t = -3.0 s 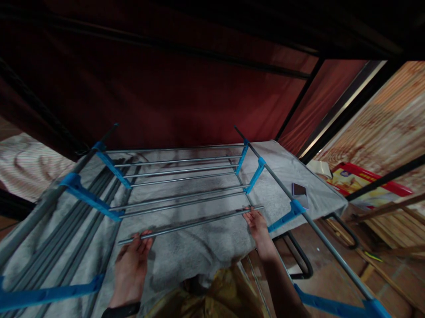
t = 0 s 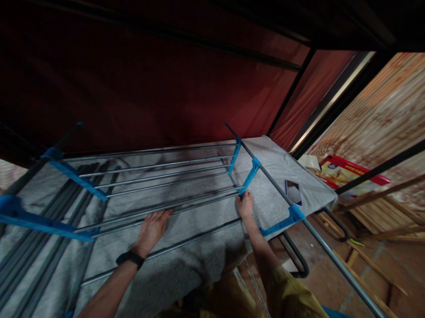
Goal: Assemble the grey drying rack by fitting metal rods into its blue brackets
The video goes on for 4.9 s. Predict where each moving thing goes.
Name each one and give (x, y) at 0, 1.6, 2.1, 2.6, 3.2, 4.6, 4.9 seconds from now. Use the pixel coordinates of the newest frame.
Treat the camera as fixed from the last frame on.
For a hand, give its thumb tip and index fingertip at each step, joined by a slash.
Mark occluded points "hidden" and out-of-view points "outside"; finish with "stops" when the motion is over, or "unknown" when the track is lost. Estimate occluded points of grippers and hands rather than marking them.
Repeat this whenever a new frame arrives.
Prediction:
grey metal rod: (169, 248) (169, 248) (169, 248) (169, 248) (169, 248) (175, 256) (186, 245)
left hand: (167, 218)/(172, 213) (166, 221)/(163, 221) (166, 222)/(165, 220) (167, 222)/(164, 220) (165, 224)/(167, 215) (151, 266)/(162, 256) (121, 272)/(134, 261)

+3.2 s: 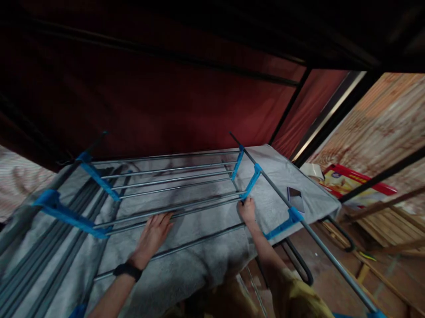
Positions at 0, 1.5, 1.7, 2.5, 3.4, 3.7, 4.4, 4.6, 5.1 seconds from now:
grey metal rod: (174, 249) (183, 253) (192, 244) (184, 240) (153, 230) (134, 216) (190, 213) (171, 231) (166, 243)
left hand: (172, 224)/(175, 217) (160, 262)/(170, 254) (134, 266)/(145, 256) (90, 257)/(91, 248) (138, 234)/(139, 221) (156, 228)/(155, 217) (164, 236)/(170, 224) (159, 242)/(167, 231) (157, 248)/(165, 238)
right hand: (241, 203)/(243, 199) (249, 221)/(249, 220) (254, 219)/(254, 221) (251, 225)/(252, 224) (231, 238)/(231, 234) (213, 253)/(214, 248) (215, 228)/(214, 225) (226, 218)/(225, 212) (245, 203)/(246, 202)

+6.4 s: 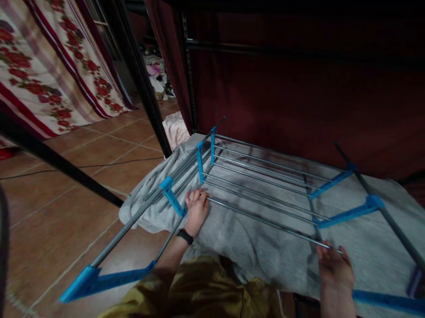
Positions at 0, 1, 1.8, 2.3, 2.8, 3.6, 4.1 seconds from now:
grey metal rod: (262, 220) (258, 219) (246, 212) (248, 213) (248, 214) (256, 221) (256, 223)
left hand: (206, 201)/(210, 198) (204, 193)/(200, 192) (204, 194)/(199, 189) (204, 197)/(199, 192) (211, 201)/(209, 200) (213, 207)/(211, 201) (211, 205)/(212, 200)

